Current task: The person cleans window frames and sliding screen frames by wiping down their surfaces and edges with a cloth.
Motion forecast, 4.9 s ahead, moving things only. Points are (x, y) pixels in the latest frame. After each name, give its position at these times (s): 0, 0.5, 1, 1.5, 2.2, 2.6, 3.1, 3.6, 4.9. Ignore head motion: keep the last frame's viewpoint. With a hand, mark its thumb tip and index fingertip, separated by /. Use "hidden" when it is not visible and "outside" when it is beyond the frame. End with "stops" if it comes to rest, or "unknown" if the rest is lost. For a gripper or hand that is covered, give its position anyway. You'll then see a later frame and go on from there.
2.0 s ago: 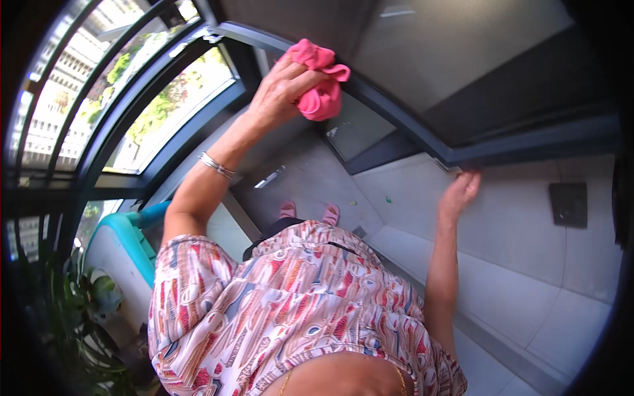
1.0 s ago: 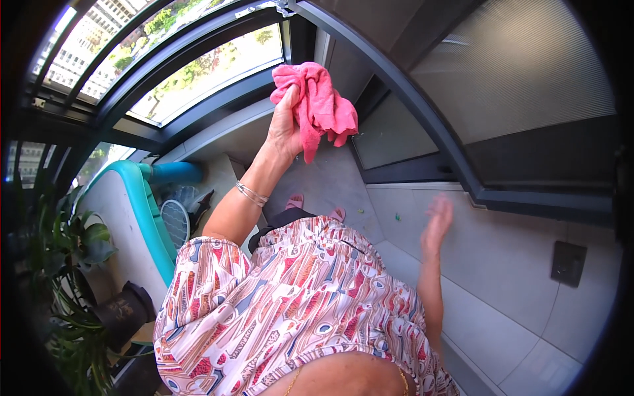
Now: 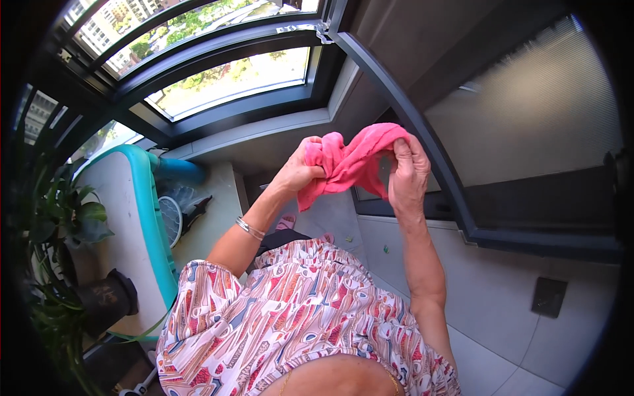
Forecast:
pink cleaning cloth: (352, 160) (343, 144) (336, 55) (329, 64) (324, 62) (362, 94) (338, 56) (364, 95) (330, 47)
left hand: (327, 172)/(325, 140) (334, 110)/(343, 111) (338, 48)/(333, 38) (330, 35)/(320, 35) (326, 53)/(323, 44) (365, 93)/(366, 77) (339, 42)/(334, 33) (359, 67)/(358, 59) (332, 45)/(330, 29)
right hand: (399, 138)/(387, 135) (406, 165)/(403, 153) (445, 258)/(448, 252) (486, 250)/(493, 243) (480, 252)/(493, 249) (482, 250)/(494, 249) (485, 248)/(495, 246) (487, 249)/(496, 248) (481, 252)/(493, 251)

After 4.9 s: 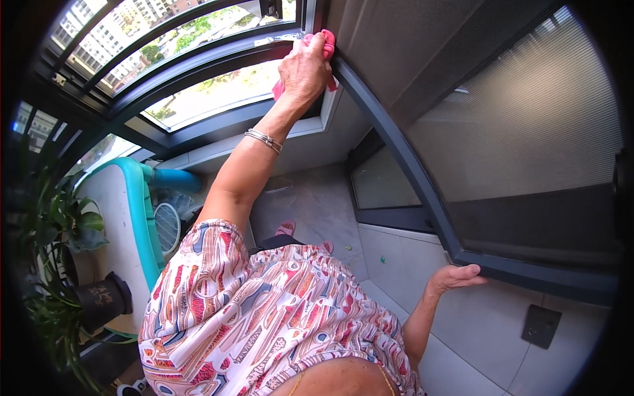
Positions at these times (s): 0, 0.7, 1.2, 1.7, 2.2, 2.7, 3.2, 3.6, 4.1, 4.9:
pink cleaning cloth: (319, 57) (341, 79) (343, 107) (356, 109) (367, 77) (334, 1) outside (339, 35) (348, 71) (351, 99)
left hand: (321, 55)/(319, 39) (344, 78)/(344, 69) (326, 67)/(330, 54) (359, 96)/(358, 92) (355, 35)/(365, 21) (342, 3)/outside outside outside (333, 65)/(325, 68) (346, 66)/(343, 75)
right hand: (475, 266)/(489, 264) (476, 267)/(488, 263) (483, 265)/(493, 263) (485, 264)/(495, 265) (488, 255)/(496, 253) (485, 261)/(494, 259) (486, 258)/(491, 257) (485, 263)/(491, 261) (486, 263)/(491, 266) (488, 260)/(493, 260)

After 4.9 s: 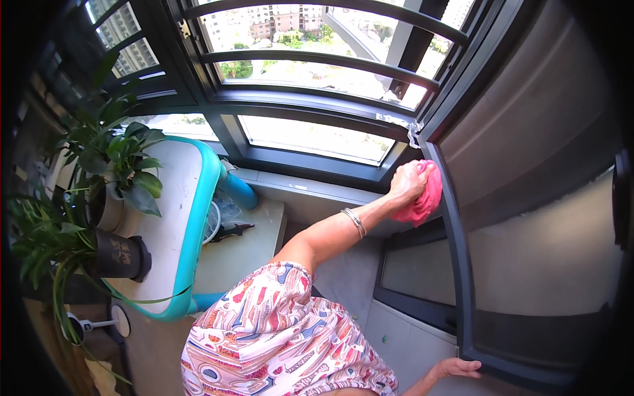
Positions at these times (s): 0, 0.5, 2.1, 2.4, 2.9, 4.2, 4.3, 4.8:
pink cleaning cloth: (424, 194) (420, 184) (457, 180) (449, 263) (429, 259) (438, 305) (439, 322) (424, 322)
left hand: (432, 165)/(425, 170) (423, 154)/(427, 162) (461, 176)/(458, 160) (456, 281)/(467, 265) (434, 222)/(437, 216) (451, 282)/(450, 288) (453, 305)/(453, 310) (439, 314)/(441, 313)
right hand: (478, 362)/(481, 364) (478, 363)/(482, 365) (476, 363)/(481, 364) (477, 365)/(481, 364) (475, 360)/(480, 361) (476, 357)/(485, 356) (476, 358)/(486, 357) (466, 348)/(482, 355)

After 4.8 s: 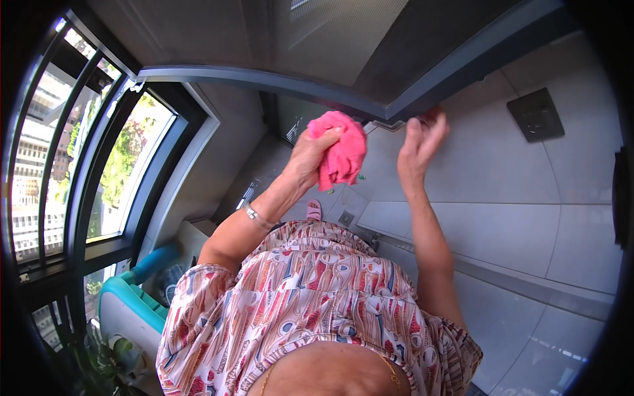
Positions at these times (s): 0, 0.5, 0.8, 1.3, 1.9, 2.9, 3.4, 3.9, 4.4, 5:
pink cleaning cloth: (340, 148) (356, 149) (348, 137) (361, 135) (350, 155) (262, 85) (134, 14) (317, 65) (83, 21) (224, 35)
left hand: (340, 128)/(344, 124) (327, 131)/(335, 125) (342, 115)/(348, 114) (350, 122)/(354, 118) (344, 128)/(356, 124) (298, 92)/(293, 74) outside (353, 89)/(372, 73) unknown
right hand: (406, 118)/(432, 104) (398, 135)/(407, 123) (372, 108)/(370, 95) (401, 123)/(398, 113) (377, 163)/(375, 157) (430, 99)/(449, 90) (422, 100)/(443, 89) (425, 101)/(446, 90) (424, 106)/(447, 97) (429, 106)/(452, 97)

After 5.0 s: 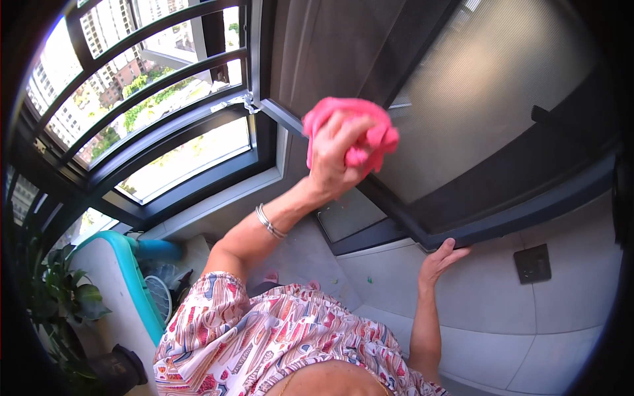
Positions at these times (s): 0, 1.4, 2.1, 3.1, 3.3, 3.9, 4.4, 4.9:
pink cleaning cloth: (352, 134) (347, 162) outside (327, 49) outside (419, 181) (396, 42) (413, 220)
left hand: (368, 144)/(374, 122) (361, 175)/(361, 163) unknown

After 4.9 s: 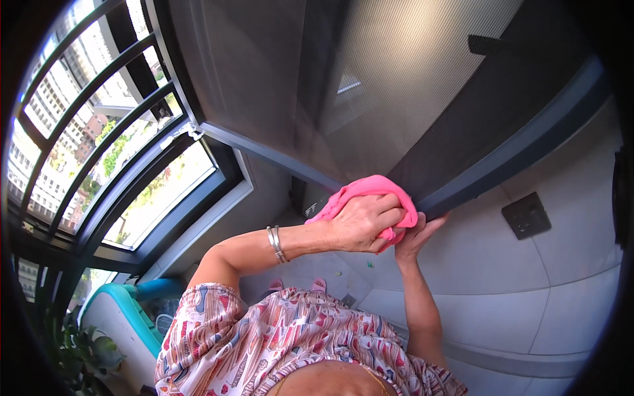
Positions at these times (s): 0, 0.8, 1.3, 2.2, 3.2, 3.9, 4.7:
pink cleaning cloth: (372, 202) (365, 84) outside (186, 23) outside (299, 181) (270, 189)
left hand: (387, 228)/(395, 217) (425, 135)/(442, 123) (476, 31)/(505, 31) outside unknown
right hand: (421, 213)/(444, 202) (420, 214)/(445, 204) (420, 213)/(445, 202) (420, 214)/(444, 204) (420, 216)/(446, 209) (418, 245)/(458, 233) (342, 203)/(316, 190)

